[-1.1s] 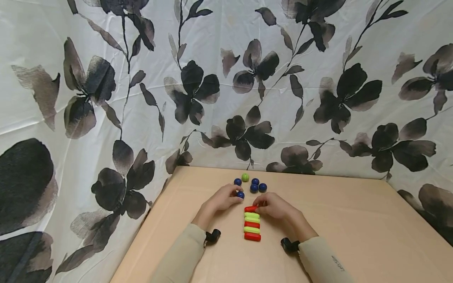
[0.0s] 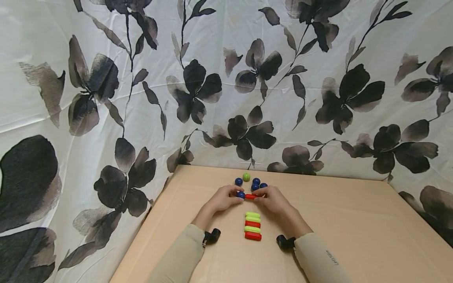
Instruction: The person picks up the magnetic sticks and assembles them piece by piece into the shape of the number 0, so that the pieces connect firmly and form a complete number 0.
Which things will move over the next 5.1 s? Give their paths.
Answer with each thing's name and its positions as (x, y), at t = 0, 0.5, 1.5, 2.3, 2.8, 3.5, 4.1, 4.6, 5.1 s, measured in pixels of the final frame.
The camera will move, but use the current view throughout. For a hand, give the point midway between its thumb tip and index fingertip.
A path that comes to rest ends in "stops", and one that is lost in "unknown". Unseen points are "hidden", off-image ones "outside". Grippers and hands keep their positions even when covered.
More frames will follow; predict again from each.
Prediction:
blue magnetic ball: (263, 186) (263, 186) (264, 187) (266, 189) (265, 194) stops
left hand: (242, 196) (243, 196) (243, 196) (242, 196) (243, 195) (243, 193) (239, 193) (250, 210) (255, 218)
right hand: (252, 198) (254, 193) (261, 183) (261, 190) (261, 195) stops

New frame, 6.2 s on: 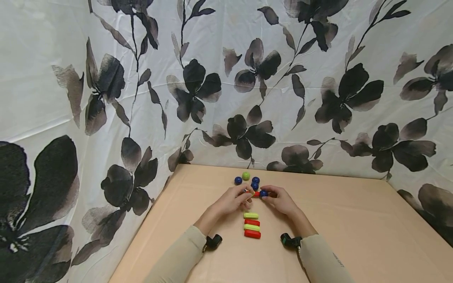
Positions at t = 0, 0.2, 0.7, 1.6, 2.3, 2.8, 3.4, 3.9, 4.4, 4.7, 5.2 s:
lime-yellow magnetic stick: (249, 200) (248, 199) (244, 198) (242, 205) (240, 202) stops
left hand: (251, 195) (251, 195) (249, 202) (245, 198) (241, 190) stops
right hand: (261, 194) (261, 194) (260, 194) (260, 194) (259, 193) (258, 189) (249, 213) (248, 217) (249, 216) (249, 216) (255, 205)

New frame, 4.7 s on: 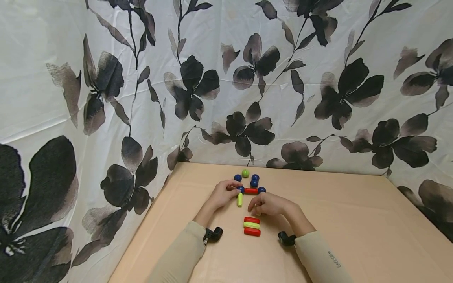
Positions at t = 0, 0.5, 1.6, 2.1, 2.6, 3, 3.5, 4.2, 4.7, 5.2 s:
right hand: (249, 213) (254, 203) (258, 201) (261, 198) (259, 182) (252, 183) (251, 186) (251, 185) (251, 183) (253, 180)

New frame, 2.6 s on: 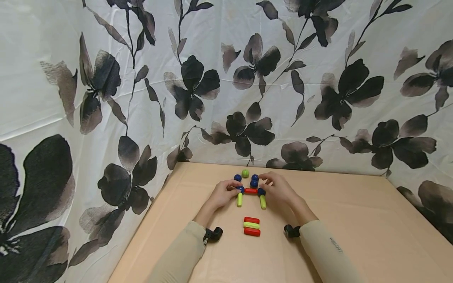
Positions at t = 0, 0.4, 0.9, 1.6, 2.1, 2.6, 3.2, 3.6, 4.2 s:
blue magnetic ball: (253, 184) (253, 184) (254, 184) (255, 184) (255, 182) (257, 179) (262, 185) (263, 189) (265, 195)
right hand: (259, 183) (252, 183) (251, 186) (250, 185) (251, 183) (253, 181) (257, 187) (259, 191) (261, 197)

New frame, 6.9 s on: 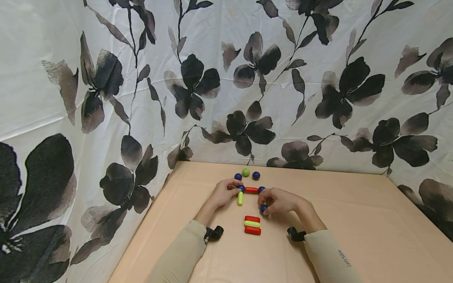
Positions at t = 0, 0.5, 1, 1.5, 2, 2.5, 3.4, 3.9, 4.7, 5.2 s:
left hand: (240, 188) (240, 188) (241, 188) (241, 188) (241, 187) (240, 183) (242, 177) (240, 178) stops
right hand: (260, 211) (260, 210) (263, 191) (260, 197) stops

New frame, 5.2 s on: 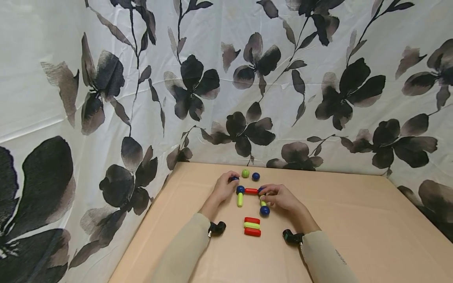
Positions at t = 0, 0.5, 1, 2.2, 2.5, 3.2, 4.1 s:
blue magnetic ball: (234, 180) (231, 183) (234, 196) (239, 206) (238, 206) (238, 206) hidden
left hand: (237, 179) (232, 182) (235, 197) (242, 211) stops

